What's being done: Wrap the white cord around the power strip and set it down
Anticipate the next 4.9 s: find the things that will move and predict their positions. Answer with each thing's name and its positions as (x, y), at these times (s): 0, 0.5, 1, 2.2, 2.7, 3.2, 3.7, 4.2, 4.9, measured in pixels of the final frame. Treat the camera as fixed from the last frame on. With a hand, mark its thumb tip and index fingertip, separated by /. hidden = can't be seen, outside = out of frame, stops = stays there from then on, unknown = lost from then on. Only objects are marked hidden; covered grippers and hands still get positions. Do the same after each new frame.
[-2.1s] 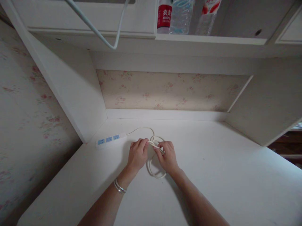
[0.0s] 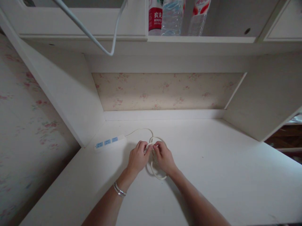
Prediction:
white cord with plug: (152, 148) (151, 148) (156, 149) (159, 148) (157, 150) (155, 149) (156, 149) (154, 151) (153, 148)
left hand: (150, 147)/(149, 147) (142, 140)/(142, 145) (144, 141)/(143, 145) (159, 156)/(160, 147) (152, 147)/(153, 149) (146, 142)/(146, 138) (153, 148)/(151, 141) (151, 146)/(150, 143) (152, 149)/(147, 140)
right hand: (155, 146)/(154, 147) (159, 145)/(157, 145) (171, 137)/(172, 137) (168, 137)/(168, 133) (163, 140)/(163, 137) (167, 138)/(168, 136) (163, 139)/(163, 140) (156, 147)/(152, 146) (157, 144)/(155, 142)

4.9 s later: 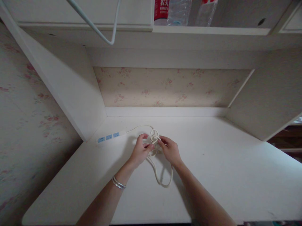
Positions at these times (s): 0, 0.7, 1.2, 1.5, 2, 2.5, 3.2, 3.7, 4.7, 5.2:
white cord with plug: (155, 144) (155, 145) (156, 144) (158, 143) (157, 144) (156, 141) (159, 147) (158, 145) (157, 150) (152, 151)
left hand: (154, 145)/(148, 136) (149, 139)/(151, 144) (151, 140)/(152, 146) (153, 143)/(154, 147) (142, 135)/(143, 139) (143, 135)/(143, 137) (152, 149)/(158, 147) (149, 147)/(153, 139) (143, 134)/(150, 138) (148, 137)/(150, 134)
right hand: (159, 140)/(157, 138) (161, 139)/(160, 139) (160, 139)/(160, 140) (163, 137)/(162, 138) (169, 134)/(169, 137) (174, 132)/(174, 133) (172, 133)/(172, 134) (169, 134)/(170, 134) (160, 143)/(157, 139) (153, 148)/(149, 146)

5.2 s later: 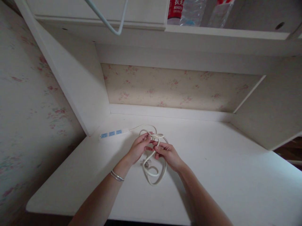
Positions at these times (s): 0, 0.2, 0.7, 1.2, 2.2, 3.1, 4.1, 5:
white cord with plug: (154, 151) (152, 151) (160, 154) (159, 152) (156, 147) (154, 148) (154, 157) (159, 150)
left hand: (151, 137)/(153, 134) (148, 134)/(153, 136) (161, 151)/(166, 149) (157, 146)/(160, 148) (147, 138)/(150, 131) (150, 140)/(152, 136) (156, 142)/(151, 142) (153, 140)/(155, 140)
right hand: (156, 148)/(152, 146) (152, 152)/(148, 153) (166, 137)/(160, 135) (184, 133)/(185, 129) (185, 134)/(186, 131) (178, 136)/(175, 134) (154, 152)/(153, 140) (171, 137)/(170, 140)

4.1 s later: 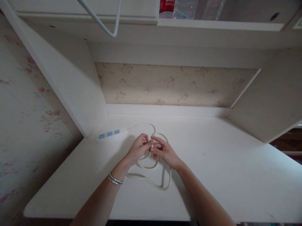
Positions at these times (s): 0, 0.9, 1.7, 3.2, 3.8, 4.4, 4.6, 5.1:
white cord with plug: (152, 156) (157, 148) (153, 146) (165, 145) (158, 129) (159, 162) (169, 159) (174, 158)
left hand: (154, 140)/(149, 140) (150, 139)/(153, 139) (132, 128)/(134, 127) (155, 148)/(155, 151) (130, 124)/(131, 119) (185, 201)/(198, 201) (197, 197)/(207, 199) (190, 178)/(195, 171)
right hand: (152, 150)/(150, 138) (169, 134)/(168, 137) (170, 135)/(171, 134) (194, 131)/(192, 129) (230, 124)/(225, 124) (210, 123)/(207, 122) (195, 122)/(194, 119) (185, 119)/(184, 116)

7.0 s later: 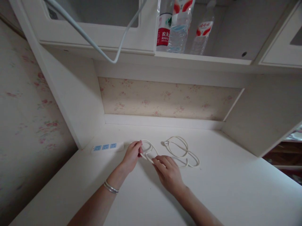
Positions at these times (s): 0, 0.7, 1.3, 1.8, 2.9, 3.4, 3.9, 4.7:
white power strip with blue sockets: (107, 147) (107, 150) (106, 153) (102, 154) (106, 156) (139, 149) (159, 160) (158, 129)
white cord with plug: (170, 151) (164, 156) (161, 161) (158, 161) (155, 161) (161, 164) (173, 162) (166, 148)
left hand: (143, 141)/(141, 148) (141, 148)/(140, 150) (137, 146)/(136, 148) (130, 141)/(131, 141) (136, 146)/(138, 141) (132, 143)/(133, 141) (133, 149)/(135, 146) (133, 151)/(137, 151)
right hand: (156, 166)/(151, 161) (181, 147)/(181, 148) (197, 176)/(194, 182) (176, 171)/(186, 178) (155, 171)/(153, 175) (179, 141)/(176, 149) (197, 128)/(188, 134) (181, 95)/(174, 100)

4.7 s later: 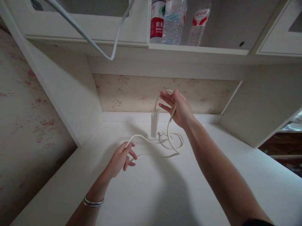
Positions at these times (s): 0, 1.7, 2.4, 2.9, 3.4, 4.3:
white power strip with blue sockets: (155, 124) (131, 136) (131, 133) (120, 128) (126, 130) (127, 130)
white cord with plug: (163, 142) (134, 166) (146, 157) (147, 155) (147, 155) (156, 146)
left hand: (131, 146)/(135, 147) (128, 150)/(132, 147) (131, 136)/(129, 132) (121, 123)/(124, 127) (126, 125)/(124, 126) unknown
right hand: (176, 89)/(169, 94) (109, 132)/(110, 135) (181, 142)/(182, 144) (197, 135)/(197, 138) (195, 136)/(196, 135) (215, 140)/(215, 138)

